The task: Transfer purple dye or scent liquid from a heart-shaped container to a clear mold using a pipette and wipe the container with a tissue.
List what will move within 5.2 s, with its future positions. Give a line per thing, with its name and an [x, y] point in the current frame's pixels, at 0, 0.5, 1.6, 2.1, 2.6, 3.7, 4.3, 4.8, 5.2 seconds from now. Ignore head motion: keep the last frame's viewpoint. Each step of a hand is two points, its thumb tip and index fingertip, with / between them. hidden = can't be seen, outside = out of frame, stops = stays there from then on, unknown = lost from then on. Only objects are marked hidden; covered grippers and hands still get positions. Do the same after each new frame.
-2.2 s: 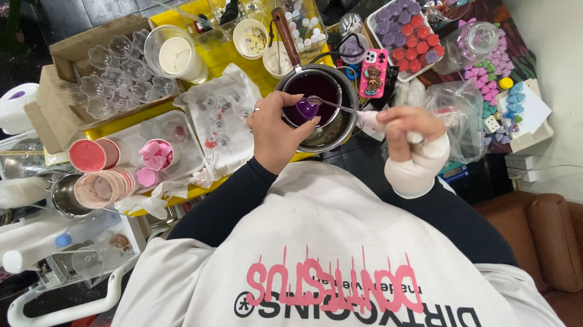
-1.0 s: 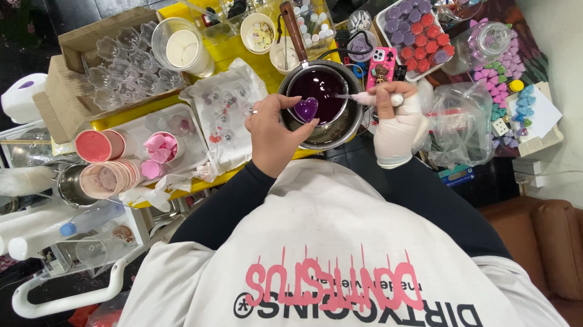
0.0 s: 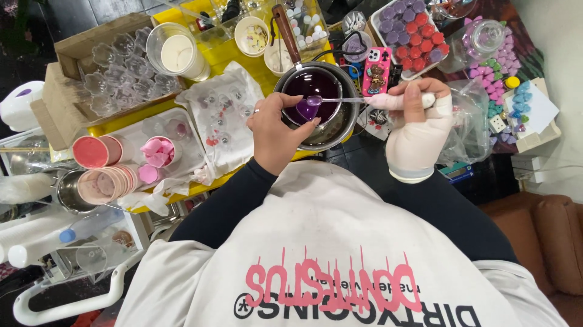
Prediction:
purple heart-shaped mold: [307, 109] [308, 109] [297, 108] [312, 105] [313, 105] [296, 109] [294, 107] [314, 105] [314, 107]
long metal spoon with pink handle: [371, 101] [362, 120] [360, 94] [381, 95] [371, 112] [361, 93] [367, 90] [376, 101] [370, 118]
left hand: [315, 123]/[298, 105] [316, 123]/[299, 104] [306, 120]/[287, 106] [320, 118]/[303, 101] [321, 119]/[304, 100] [305, 119]/[286, 106] [302, 118]/[283, 104] [322, 119]/[304, 100] [322, 120]/[304, 101]
right hand: [416, 88]/[415, 86] [384, 138]/[393, 141] [398, 82]/[396, 80] [428, 81]/[426, 80] [399, 126]/[409, 121] [385, 89]/[389, 85] [410, 73]/[407, 70] [419, 91]/[418, 92] [392, 134]/[406, 131]

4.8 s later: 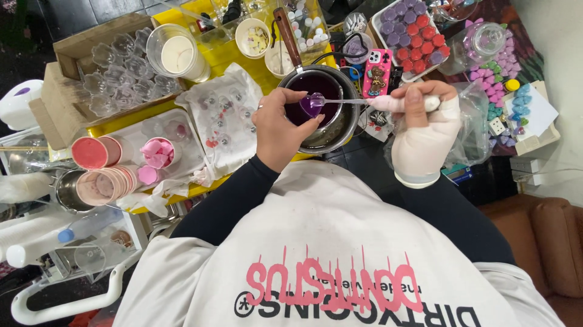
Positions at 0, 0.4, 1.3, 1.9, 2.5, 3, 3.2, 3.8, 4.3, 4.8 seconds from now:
purple heart-shaped mold: [312, 105] [311, 107] [313, 103] [312, 105] [311, 107] [303, 110] [300, 113] [300, 116] [313, 111] [313, 113]
long metal spoon with pink handle: [373, 102] [367, 119] [359, 141] [362, 138] [361, 139] [375, 101] [358, 99] [363, 94] [379, 101] [372, 118]
left hand: [319, 119]/[302, 100] [320, 120]/[302, 101] [322, 117]/[303, 100] [321, 118]/[301, 101] [320, 121]/[301, 104] [312, 122]/[293, 107] [309, 124]/[289, 109] [309, 127]/[288, 113] [322, 124]/[305, 108] [322, 125]/[304, 107]
right hand: [417, 92]/[416, 93] [389, 134]/[403, 132] [372, 161]/[381, 171] [372, 162]/[382, 169] [373, 163]/[382, 168] [396, 117]/[404, 110] [378, 99]/[382, 95] [402, 82]/[402, 80] [425, 86]/[424, 85] [403, 129]/[414, 124]

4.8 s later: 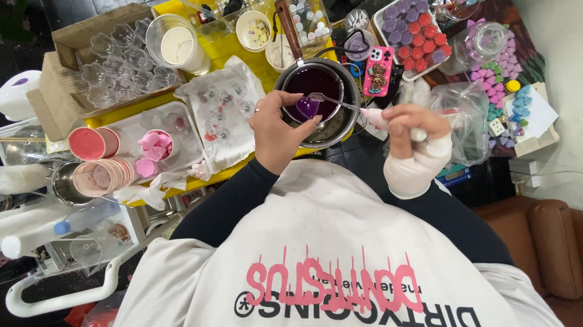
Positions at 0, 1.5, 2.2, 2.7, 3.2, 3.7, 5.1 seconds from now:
purple heart-shaped mold: [307, 107] [296, 109] [306, 106] [309, 105] [308, 104] [302, 108] [309, 103]
long metal spoon with pink handle: [365, 113] [349, 94] [373, 94] [373, 108] [364, 118] [369, 92] [376, 97]
left hand: [316, 120]/[298, 102] [305, 122]/[284, 106] [315, 120]/[297, 103] [319, 119]/[301, 101] [317, 117]/[299, 100] [311, 120]/[292, 106] [319, 117]/[301, 100]
right hand: [395, 124]/[407, 119] [383, 81]/[381, 79] [420, 80]/[418, 78] [407, 107]/[414, 101] [384, 131]/[392, 131] [401, 84]/[404, 82] [422, 83]/[423, 80]

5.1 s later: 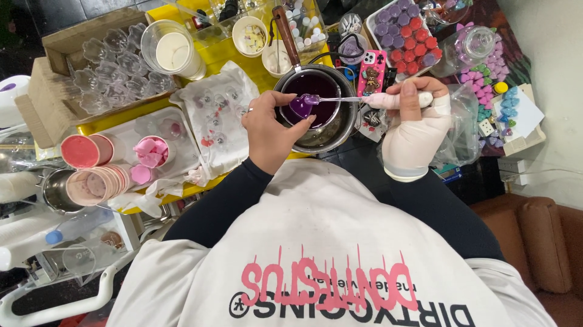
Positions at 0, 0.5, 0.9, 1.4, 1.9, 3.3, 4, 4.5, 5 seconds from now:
purple heart-shaped mold: [301, 106] [302, 106] [300, 104] [285, 109] [277, 109] [299, 106] [283, 110] [284, 110] [290, 111]
long metal spoon with pink handle: [367, 100] [357, 118] [361, 109] [349, 91] [342, 89] [354, 116] [345, 96] [346, 90] [357, 90]
left hand: [311, 120]/[292, 103] [312, 119]/[292, 102] [310, 118]/[291, 102] [297, 122]/[275, 106] [290, 122]/[267, 106] [310, 119]/[283, 97] [294, 121]/[265, 103] [295, 120]/[265, 101] [299, 123]/[272, 102]
right hand: [412, 86]/[412, 83] [381, 130]/[388, 128] [393, 112]/[400, 109] [372, 84]/[375, 82] [377, 72]/[374, 71] [376, 127]/[382, 127] [369, 83]/[369, 82] [383, 75]/[382, 74] [396, 75]/[393, 72]

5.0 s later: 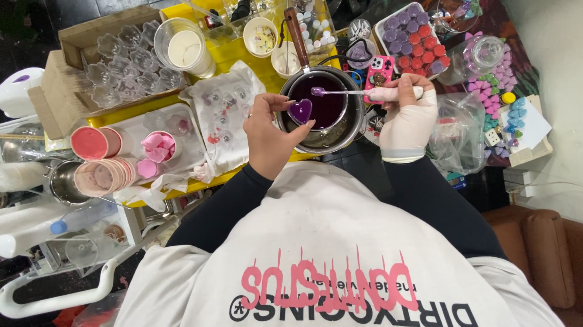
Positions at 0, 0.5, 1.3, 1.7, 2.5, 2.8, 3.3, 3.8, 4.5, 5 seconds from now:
long metal spoon with pink handle: [368, 93] [372, 104] [370, 115] [372, 94] [363, 94] [373, 104] [365, 123] [377, 102] [356, 95] [376, 97]
right hand: [408, 79]/[405, 77] [417, 92]/[416, 90] [402, 118]/[412, 116] [405, 86]/[407, 85] [402, 78]/[401, 77] [418, 89]/[418, 86] [390, 136]/[400, 133] [426, 96]/[427, 92] [391, 81]/[388, 82] [423, 83]/[421, 79]

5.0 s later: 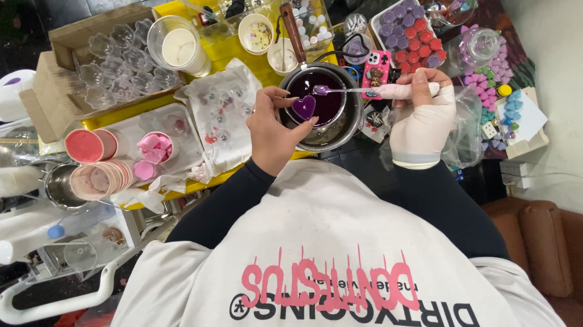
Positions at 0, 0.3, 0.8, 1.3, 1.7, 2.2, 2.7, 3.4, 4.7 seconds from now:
long metal spoon with pink handle: [376, 91] [383, 102] [373, 112] [352, 113] [348, 118] [351, 113] [353, 114] [351, 115] [378, 99]
right hand: [423, 75]/[422, 71] [429, 90]/[428, 88] [403, 119]/[411, 118] [373, 127]/[380, 126] [367, 130]/[375, 129] [371, 126]/[380, 124] [373, 126]/[382, 126] [368, 130]/[378, 128] [409, 101]/[415, 96]

